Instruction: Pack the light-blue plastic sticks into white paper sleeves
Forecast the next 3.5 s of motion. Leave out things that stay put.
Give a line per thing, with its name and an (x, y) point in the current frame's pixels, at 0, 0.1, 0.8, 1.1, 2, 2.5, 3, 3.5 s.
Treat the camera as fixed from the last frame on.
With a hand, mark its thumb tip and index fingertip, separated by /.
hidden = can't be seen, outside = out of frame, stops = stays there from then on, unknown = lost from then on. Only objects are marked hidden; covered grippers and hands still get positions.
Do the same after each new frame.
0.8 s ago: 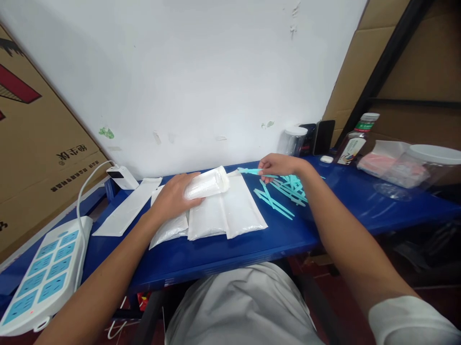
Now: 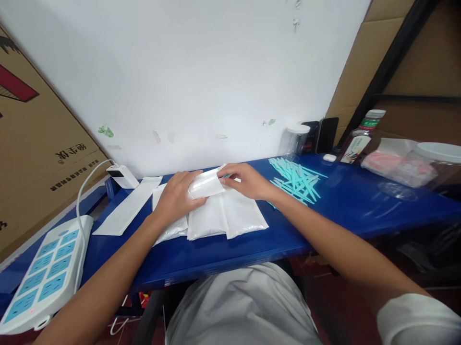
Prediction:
white paper sleeve: (206, 184) (203, 181) (209, 180) (208, 178) (209, 182) (211, 185) (168, 155) (208, 181)
small bunch of light-blue plastic sticks: hidden hidden (257, 190) (257, 180) (236, 175) hidden hidden hidden
left hand: (204, 196)/(204, 173) (202, 192)/(199, 171) (203, 194)/(202, 173) (201, 191)/(200, 172) (201, 193)/(202, 175) (203, 195)/(204, 176) (181, 170)/(171, 164) (203, 192)/(202, 176)
right hand: (219, 179)/(215, 180) (221, 169)/(216, 173) (260, 202)/(270, 194) (261, 187)/(271, 186) (240, 179)/(241, 180) (231, 179)/(229, 181) (255, 139)/(248, 142) (263, 188)/(273, 185)

